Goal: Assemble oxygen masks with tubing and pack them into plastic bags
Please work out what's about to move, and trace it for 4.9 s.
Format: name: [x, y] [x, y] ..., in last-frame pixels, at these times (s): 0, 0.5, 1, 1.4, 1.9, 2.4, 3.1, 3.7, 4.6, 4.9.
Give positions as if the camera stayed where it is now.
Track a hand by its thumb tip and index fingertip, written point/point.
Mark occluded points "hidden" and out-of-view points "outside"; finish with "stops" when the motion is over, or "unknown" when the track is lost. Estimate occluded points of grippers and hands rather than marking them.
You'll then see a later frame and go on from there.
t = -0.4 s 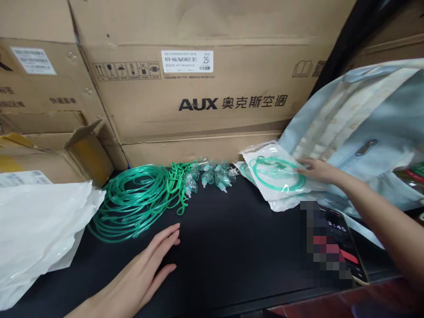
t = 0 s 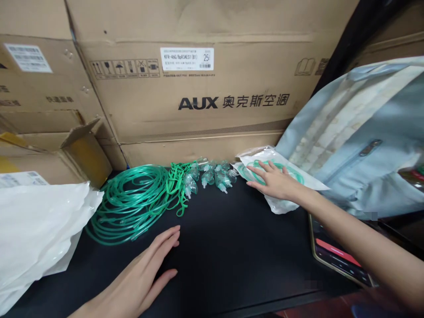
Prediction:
left hand: [172, 266]/[181, 233] [172, 268]/[181, 233] [172, 268]/[181, 233] [172, 270]/[182, 235] [171, 270]/[182, 236] [173, 272]/[187, 243] [191, 268]/[200, 224] [191, 267]/[201, 224] unknown
right hand: [249, 180]/[249, 166] [259, 180]/[253, 167] [253, 185]/[249, 181] [248, 182]/[241, 173] [255, 187]/[249, 174] [251, 183]/[248, 170] [204, 221]/[197, 202] [204, 222]/[194, 207] [205, 222]/[196, 208] [212, 203]/[204, 197]

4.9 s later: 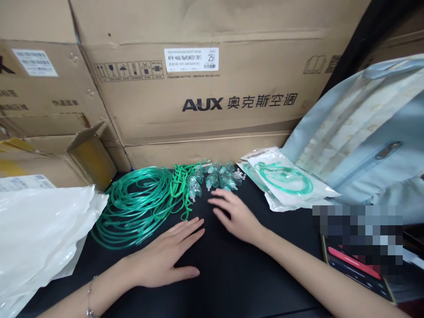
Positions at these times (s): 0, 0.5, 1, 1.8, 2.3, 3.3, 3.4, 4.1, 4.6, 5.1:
clear green oxygen mask: [227, 180] [227, 180] [224, 179] [203, 215] [205, 222] [207, 222] [204, 222] [205, 227] [208, 220] [209, 220]
small metal nose clip: hidden hidden hidden hidden hidden [222, 197] [220, 192] [208, 207] stops
right hand: [217, 207]/[209, 200] [232, 177]/[228, 173] [229, 177]/[227, 172] [211, 225]/[206, 210] [240, 184]/[241, 179] [224, 184]/[224, 191] [220, 189]/[221, 191] [209, 207]/[208, 207] [208, 210]/[211, 206] [210, 206]/[214, 201]

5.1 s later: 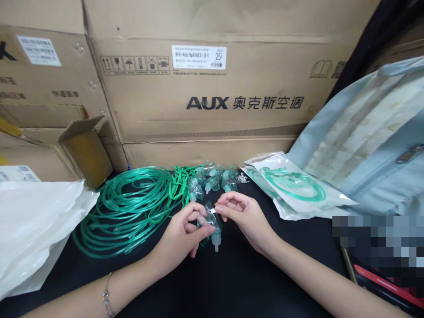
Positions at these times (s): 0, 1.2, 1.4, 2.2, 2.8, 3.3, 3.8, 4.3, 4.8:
small metal nose clip: [213, 211] [210, 217] [206, 210] [210, 212] [210, 216] [211, 216] [214, 215] [212, 216] [212, 220]
left hand: [214, 226]/[207, 221] [212, 219]/[210, 217] [205, 211]/[204, 219] [208, 212]/[204, 206] [209, 216]/[201, 212] stops
right hand: [215, 208]/[219, 204] [213, 214]/[214, 207] [213, 222]/[207, 198] [215, 209]/[211, 213] [211, 215]/[212, 220] [214, 213]/[206, 218] [217, 214]/[220, 210] [215, 217]/[216, 210] [213, 225]/[216, 221]

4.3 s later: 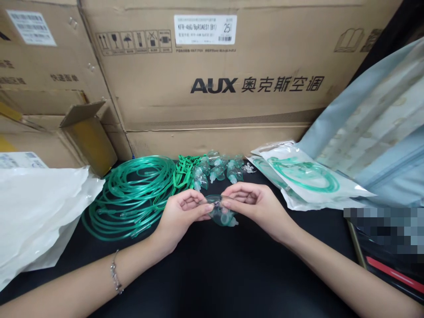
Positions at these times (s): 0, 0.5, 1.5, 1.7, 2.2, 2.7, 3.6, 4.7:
clear green oxygen mask: [222, 212] [220, 218] [216, 216] [216, 216] [214, 216] [218, 212] [212, 225] [215, 220]
left hand: [213, 204]/[205, 203] [214, 207]/[206, 203] [213, 208]/[202, 204] [212, 209]/[199, 209] [213, 207]/[202, 204] [211, 201]/[212, 194] [211, 203]/[220, 203] [219, 202]/[222, 197]
right hand: [221, 205]/[222, 198] [218, 213]/[222, 209] [217, 211]/[218, 208] [217, 211]/[217, 208] [217, 207]/[210, 210] [215, 208]/[211, 208] [216, 208]/[219, 219] [216, 200]/[225, 221]

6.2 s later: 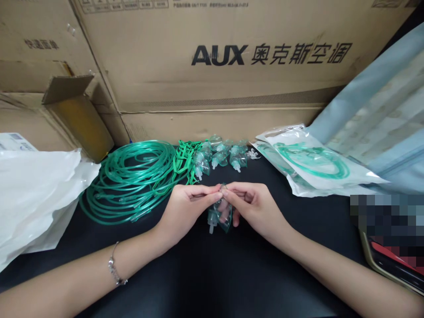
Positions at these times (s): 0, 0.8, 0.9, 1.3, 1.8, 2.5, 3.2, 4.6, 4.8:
clear green oxygen mask: [221, 211] [222, 217] [217, 211] [218, 214] [219, 214] [219, 213] [219, 213] [233, 226] [233, 226]
small metal nose clip: [222, 192] [220, 194] [219, 194] [219, 194] [221, 195] [219, 194] [220, 194] [224, 199] [224, 200]
left hand: [223, 193]/[227, 198] [226, 195]/[236, 197] [215, 185]/[219, 182] [215, 196]/[220, 192] [218, 196]/[222, 193] [216, 195]/[225, 192] [216, 195]/[224, 191] [220, 206]/[218, 195] [218, 203]/[220, 198]
right hand: [218, 191]/[215, 201] [218, 199]/[223, 201] [219, 197]/[223, 201] [219, 199]/[222, 204] [220, 198]/[224, 203] [221, 195]/[218, 200] [221, 195]/[222, 199] [229, 204]/[227, 209] [229, 203]/[227, 208]

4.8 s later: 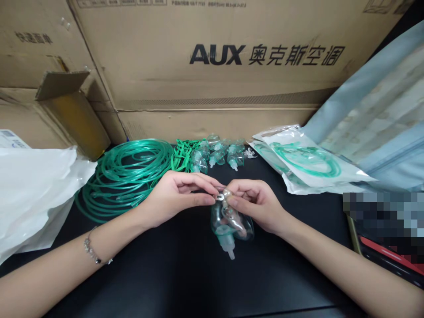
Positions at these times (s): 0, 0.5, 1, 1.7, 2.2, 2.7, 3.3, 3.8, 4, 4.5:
clear green oxygen mask: [230, 222] [229, 225] [229, 226] [222, 220] [219, 216] [223, 216] [231, 218] [223, 210] [225, 208] [222, 210]
left hand: [215, 200]/[217, 195] [217, 206]/[217, 205] [219, 208]/[216, 204] [217, 201]/[213, 201] [213, 201]/[210, 206] [217, 205]/[214, 194] [221, 213]/[224, 209] [221, 203]/[219, 202] stops
right hand: [226, 200]/[224, 205] [220, 206]/[223, 211] [219, 206]/[221, 214] [221, 200]/[217, 212] [214, 205]/[215, 215] [216, 205]/[220, 215] [219, 202]/[222, 211] [218, 199]/[215, 198] [222, 197]/[217, 196] [217, 200]/[216, 203]

